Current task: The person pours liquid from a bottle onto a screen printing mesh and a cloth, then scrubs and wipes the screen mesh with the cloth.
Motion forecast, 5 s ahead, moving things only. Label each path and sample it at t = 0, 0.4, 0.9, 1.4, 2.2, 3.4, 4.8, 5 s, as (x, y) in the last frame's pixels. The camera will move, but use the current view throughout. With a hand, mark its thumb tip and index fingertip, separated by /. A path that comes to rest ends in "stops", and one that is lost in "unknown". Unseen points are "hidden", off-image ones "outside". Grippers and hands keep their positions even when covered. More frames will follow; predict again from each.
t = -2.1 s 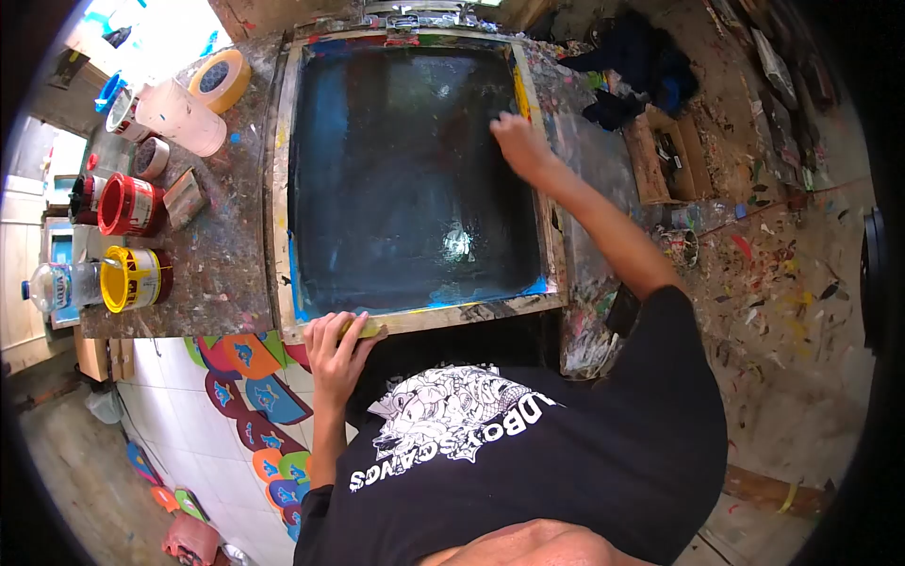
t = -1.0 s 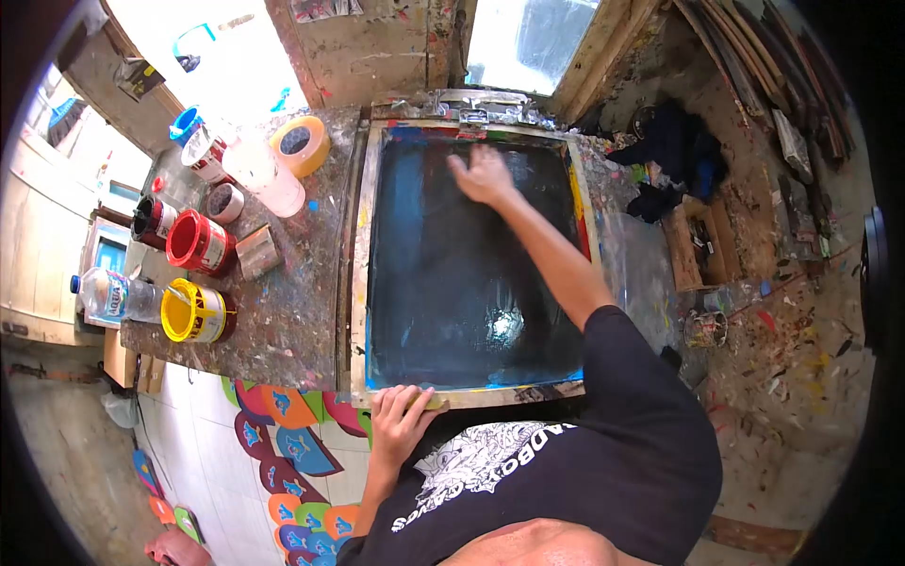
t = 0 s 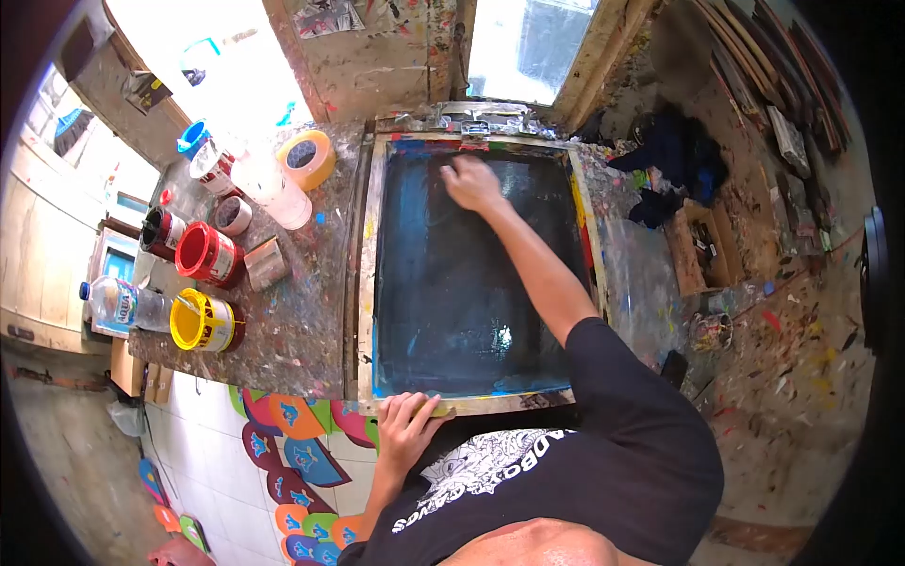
small dark gray rag: (457, 166) (483, 183) (417, 195) (411, 308) (406, 270) (448, 379) (473, 303) (457, 367)
right hand: (442, 171)/(456, 166) (475, 203)/(476, 187) (416, 224)/(410, 198) (440, 308)/(413, 310) (432, 284)/(405, 280) (481, 374)/(451, 379) (504, 321)/(476, 323) (498, 366)/(462, 371)

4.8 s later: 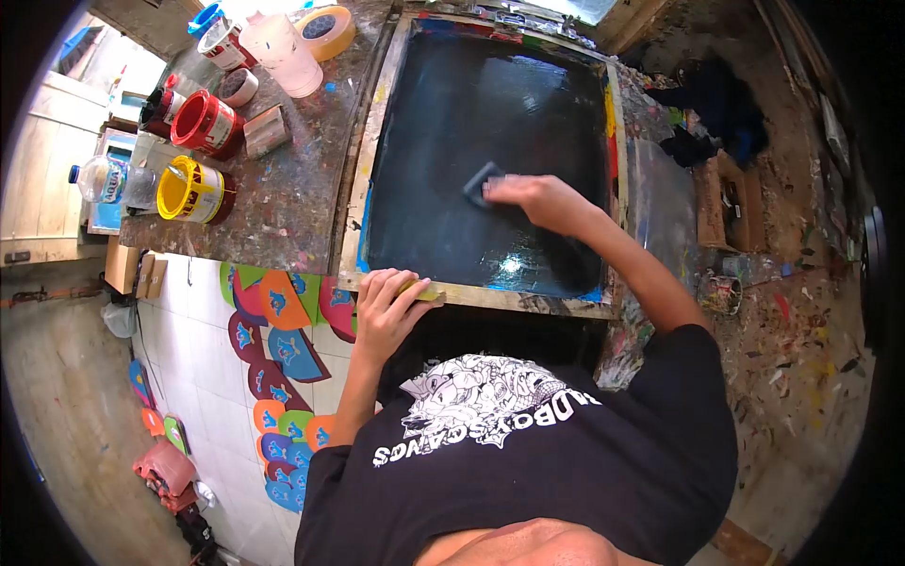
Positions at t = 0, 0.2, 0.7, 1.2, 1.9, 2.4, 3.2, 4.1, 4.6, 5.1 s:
small dark gray rag: (484, 185) (455, 251) (564, 267) (549, 251) (487, 268) (505, 269) (510, 273) (585, 286) (533, 273) (518, 252)
right hand: (514, 212)/(483, 207) (500, 258)/(460, 256) (594, 276)/(574, 274) (565, 266)/(553, 245) (504, 277)/(490, 272) (521, 279)/(507, 269) (505, 273)/(490, 269) (599, 285)/(587, 281) (565, 284)/(548, 279) (542, 249)/(526, 248)

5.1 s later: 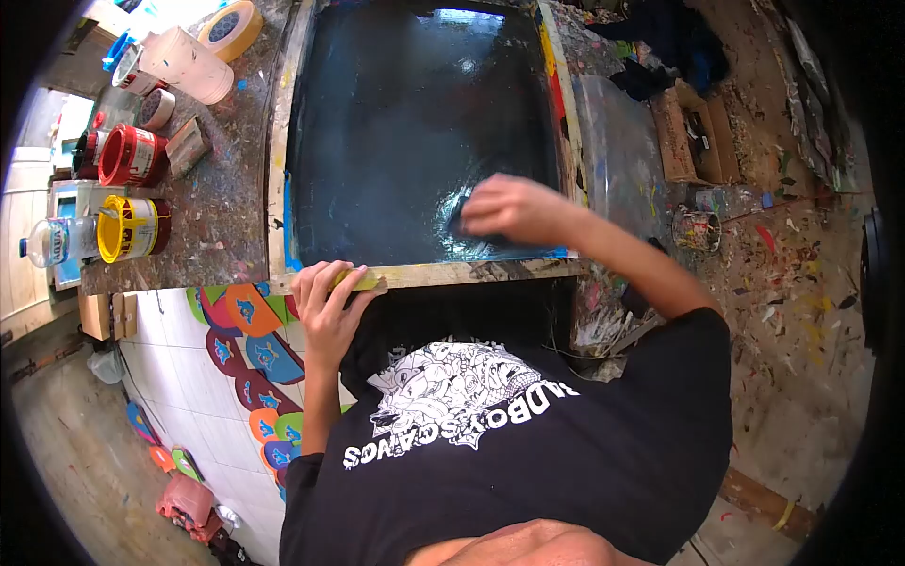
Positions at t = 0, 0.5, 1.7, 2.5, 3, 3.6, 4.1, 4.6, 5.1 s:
small dark gray rag: (465, 221) (490, 90) (335, 104) (320, 174) (322, 181) (343, 220) (326, 260) (328, 110) (344, 38)
right hand: (492, 213)/(473, 215) (501, 147)/(477, 128) (342, 149)/(334, 115) (349, 192)/(329, 192) (342, 196)/(329, 198) (373, 231)/(349, 234) (357, 253)/(337, 252) (346, 100)/(330, 104) (364, 49)/(340, 47)

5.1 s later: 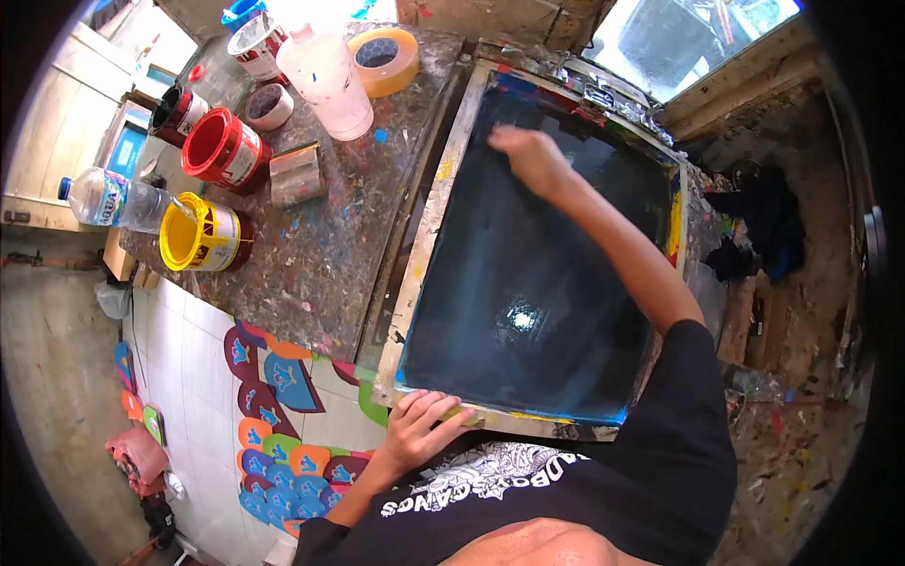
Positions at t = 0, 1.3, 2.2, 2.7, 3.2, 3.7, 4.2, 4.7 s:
small dark gray rag: (499, 133) (475, 245) (559, 147) (612, 183) (643, 204) (653, 203) (597, 209) (632, 194)
right hand: (515, 156)/(491, 140) (493, 267)/(475, 242) (548, 170)/(548, 147) (588, 196)/(617, 177) (615, 209)/(644, 198) (619, 204)/(654, 201) (572, 228)/(604, 196) (588, 207)/(614, 184)

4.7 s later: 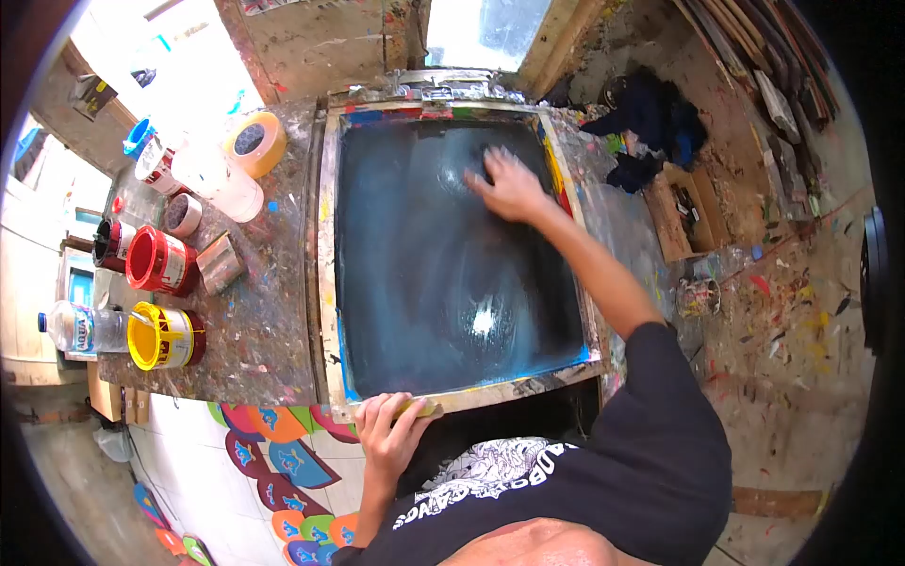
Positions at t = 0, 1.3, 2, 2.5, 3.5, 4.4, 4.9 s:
small dark gray rag: (495, 158) (500, 294) (480, 314) (567, 346) (481, 235) (142, 115) hidden
right hand: (458, 188)/(480, 159) (526, 274)/(498, 264) (508, 329)/(494, 322) (588, 351)/(575, 350) (491, 261)/(475, 256) (186, 125)/(163, 116) (322, 99)/(312, 76)

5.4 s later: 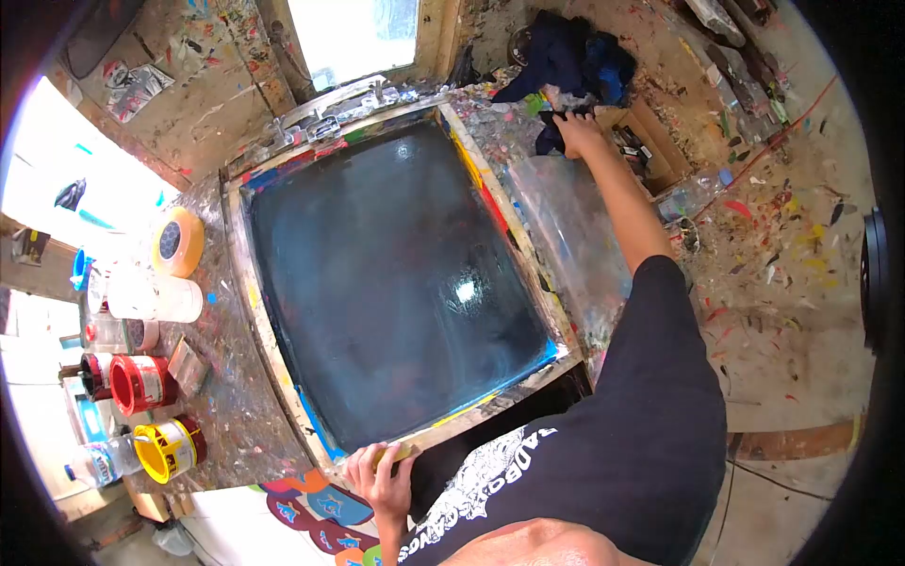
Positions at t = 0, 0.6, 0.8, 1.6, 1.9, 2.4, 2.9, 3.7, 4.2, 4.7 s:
navy blue cloth: (557, 133) (418, 118) (371, 150) (257, 190) (335, 418) (291, 315) (314, 324) (319, 251) (393, 375) (424, 338)
right hand: (566, 139)/(559, 116) (434, 102)/(429, 93) (358, 150)/(382, 123) (270, 216)/(265, 215) (368, 408)/(355, 417) (329, 325)/(312, 333) (346, 322)/(330, 332) (358, 268)/(339, 273) (412, 308)/(387, 323) (461, 335)/(446, 355)

